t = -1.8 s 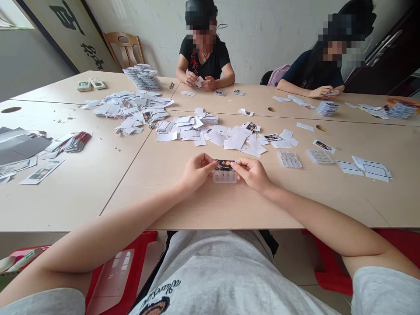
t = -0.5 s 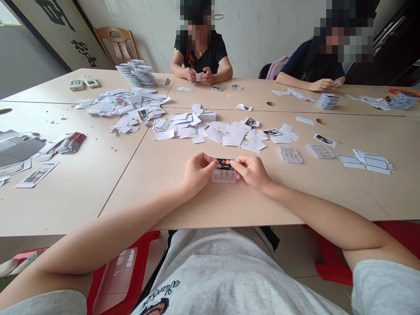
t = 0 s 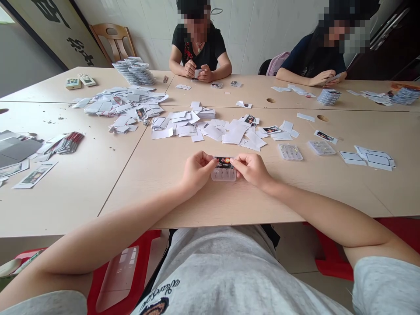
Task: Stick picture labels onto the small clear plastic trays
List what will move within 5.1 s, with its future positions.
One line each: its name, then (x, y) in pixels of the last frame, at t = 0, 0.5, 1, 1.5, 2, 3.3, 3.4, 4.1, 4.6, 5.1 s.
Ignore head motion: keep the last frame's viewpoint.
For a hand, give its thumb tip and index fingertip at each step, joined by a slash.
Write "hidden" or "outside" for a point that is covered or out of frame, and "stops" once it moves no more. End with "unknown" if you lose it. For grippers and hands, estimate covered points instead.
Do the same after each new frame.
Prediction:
left hand: (218, 160)/(211, 165) (219, 160)/(213, 165) (220, 160)/(214, 164) (220, 160)/(215, 164) (220, 161)/(214, 164) (225, 159)/(223, 160) (229, 159)/(227, 163) (225, 159)/(221, 171) (227, 161)/(229, 162) (226, 161)/(226, 159)
right hand: (231, 161)/(238, 172) (231, 161)/(239, 172) (233, 160)/(239, 171) (233, 160)/(241, 170) (233, 161)/(241, 171) (233, 159)/(247, 169) (232, 160)/(246, 169) (238, 157)/(247, 168) (233, 171)/(241, 171) (233, 165)/(239, 179)

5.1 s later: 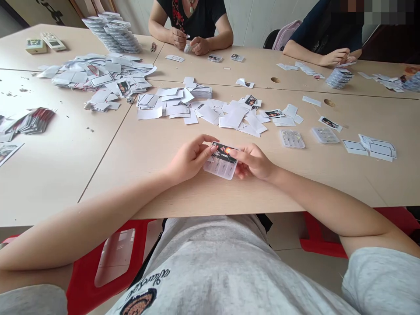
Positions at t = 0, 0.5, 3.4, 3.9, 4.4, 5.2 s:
clear plastic tray with black picture label: (222, 161) (225, 168) (230, 156) (230, 156) (230, 156) (212, 138)
left hand: (219, 148)/(220, 146) (221, 154)/(220, 155) unknown

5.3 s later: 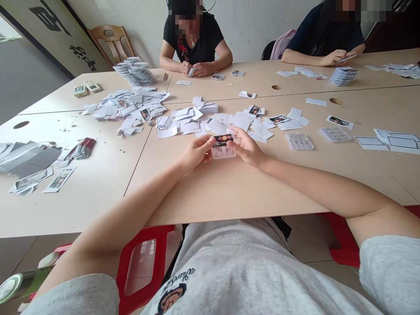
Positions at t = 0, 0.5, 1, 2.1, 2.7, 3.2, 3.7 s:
clear plastic tray with black picture label: (223, 147) (224, 149) (224, 150) (227, 155) (227, 154) (228, 154) (225, 156)
left hand: (217, 138)/(218, 146) (217, 141)/(221, 144) (215, 142)/(213, 147) (219, 144)/(218, 149) (217, 145)/(219, 149) (216, 144)/(218, 149) (215, 156)/(214, 153)
right hand: (227, 147)/(224, 130) (225, 145)/(224, 154) unknown

